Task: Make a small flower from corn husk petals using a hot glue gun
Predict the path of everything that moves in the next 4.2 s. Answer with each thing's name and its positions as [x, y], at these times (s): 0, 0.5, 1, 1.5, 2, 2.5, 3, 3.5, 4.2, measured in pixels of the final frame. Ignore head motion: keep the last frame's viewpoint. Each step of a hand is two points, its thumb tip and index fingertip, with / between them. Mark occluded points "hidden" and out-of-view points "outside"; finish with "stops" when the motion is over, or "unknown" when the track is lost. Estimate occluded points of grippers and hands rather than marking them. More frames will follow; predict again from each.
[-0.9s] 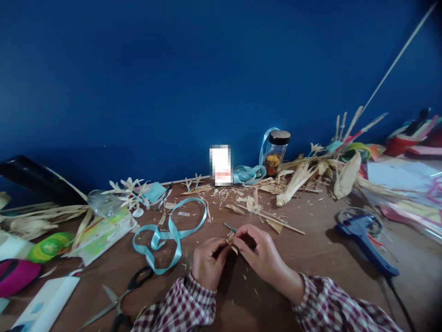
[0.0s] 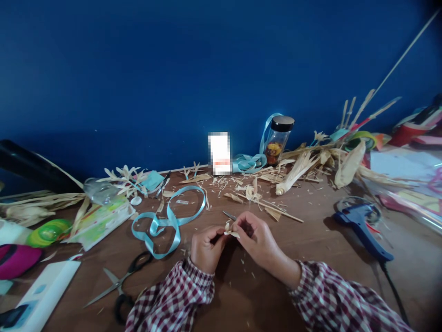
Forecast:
small corn husk flower: [230, 230] [231, 231] [229, 228] [228, 227] [227, 223] stops
right hand: [235, 226]/[236, 229] [234, 227]/[238, 230] [242, 231]/[232, 219] [236, 231]/[227, 227] [237, 229]/[231, 229] stops

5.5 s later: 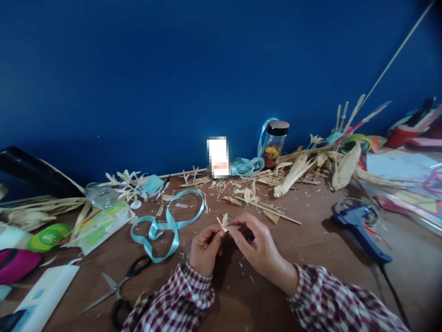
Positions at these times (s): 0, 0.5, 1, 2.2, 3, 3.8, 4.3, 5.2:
small corn husk flower: [224, 224] [220, 225] [229, 229] [234, 241] [229, 233] [230, 227] [228, 233] [227, 232]
left hand: [224, 231]/[226, 235] [222, 229]/[223, 231] [229, 237]/[231, 242] [231, 244]/[234, 249] [230, 235]/[230, 243] [228, 234]/[230, 233] [225, 236]/[230, 235] [224, 234]/[228, 233]

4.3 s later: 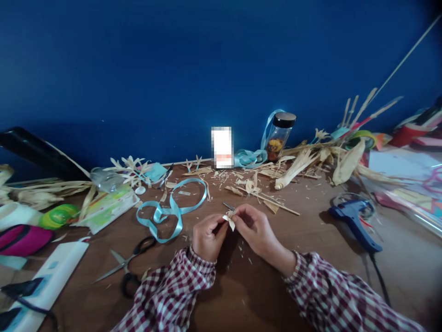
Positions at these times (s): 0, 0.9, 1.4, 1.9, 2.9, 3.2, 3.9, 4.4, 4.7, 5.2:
left hand: [227, 222]/[231, 221] [225, 220]/[230, 219] [223, 219]/[230, 218] [227, 220]/[228, 212] [227, 218]/[229, 222] [227, 218]/[229, 223] [227, 216]/[229, 218] [231, 219]/[230, 222] stops

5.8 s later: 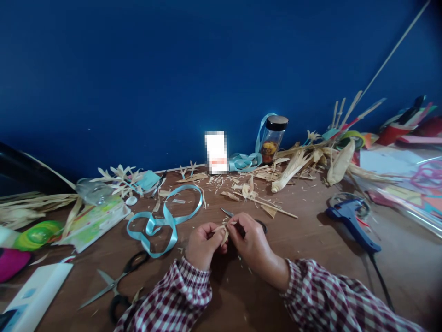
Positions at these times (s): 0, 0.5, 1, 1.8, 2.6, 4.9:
small corn husk flower: [224, 231] [225, 232] [220, 223] [227, 215] [219, 217] [200, 211]
left hand: [228, 228]/[224, 237] [228, 229]/[224, 237] [220, 223]/[215, 229] [219, 223]/[221, 218] [223, 225]/[222, 224] [211, 217]/[210, 219]
right hand: [231, 225]/[230, 229] [232, 225]/[230, 227] [236, 222]/[225, 218] [232, 221]/[230, 223] [229, 228]/[226, 228] [257, 200]/[253, 194]

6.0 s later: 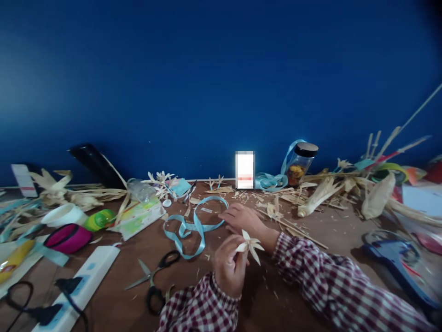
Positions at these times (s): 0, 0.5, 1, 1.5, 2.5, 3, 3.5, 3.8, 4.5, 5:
small corn husk flower: [249, 245] [257, 250] [241, 231] [234, 226] [243, 227] [242, 225] [251, 237] [255, 240] [253, 236] [253, 236]
long light blue satin ribbon: [194, 226] [223, 232] [226, 237] [228, 232] [234, 230] [232, 232] [234, 231] stops
left hand: [247, 246]/[253, 243] [247, 250]/[255, 245] [242, 237]/[245, 241] [241, 231]/[242, 229] [249, 236]/[245, 237] [249, 234]/[247, 231] [256, 244]/[251, 245] [258, 246]/[246, 227] [259, 244]/[253, 245] [259, 244]/[252, 247]
right hand: [229, 223]/[221, 220] [301, 214]/[295, 212] [289, 226]/[281, 228] [289, 226]/[286, 227] [267, 238]/[265, 232] [274, 241]/[265, 233] [270, 237]/[266, 235] [268, 241]/[264, 238] [264, 245]/[259, 245] [265, 245]/[260, 246]

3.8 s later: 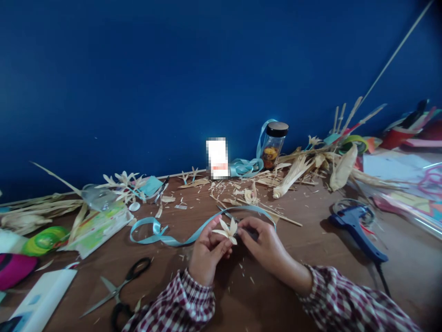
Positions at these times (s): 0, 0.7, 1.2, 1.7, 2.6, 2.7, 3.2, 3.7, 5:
small corn husk flower: [229, 231] [226, 228] [225, 229] [225, 229] [221, 227] [220, 225] [226, 230] [228, 228] [222, 230]
left hand: [231, 239]/[220, 219] [231, 237]/[227, 237] [231, 236]/[226, 240] [231, 237]/[225, 240] [226, 235]/[223, 239] [224, 233]/[222, 238] [230, 239]/[226, 240] [229, 236]/[230, 237] [230, 237]/[229, 241]
right hand: [241, 230]/[237, 229] [237, 236]/[231, 237] [237, 236]/[232, 238] [236, 237]/[233, 238] [233, 245]/[225, 236] [232, 247]/[223, 235] [233, 241]/[229, 239] [236, 238]/[234, 239] [237, 235]/[233, 238]

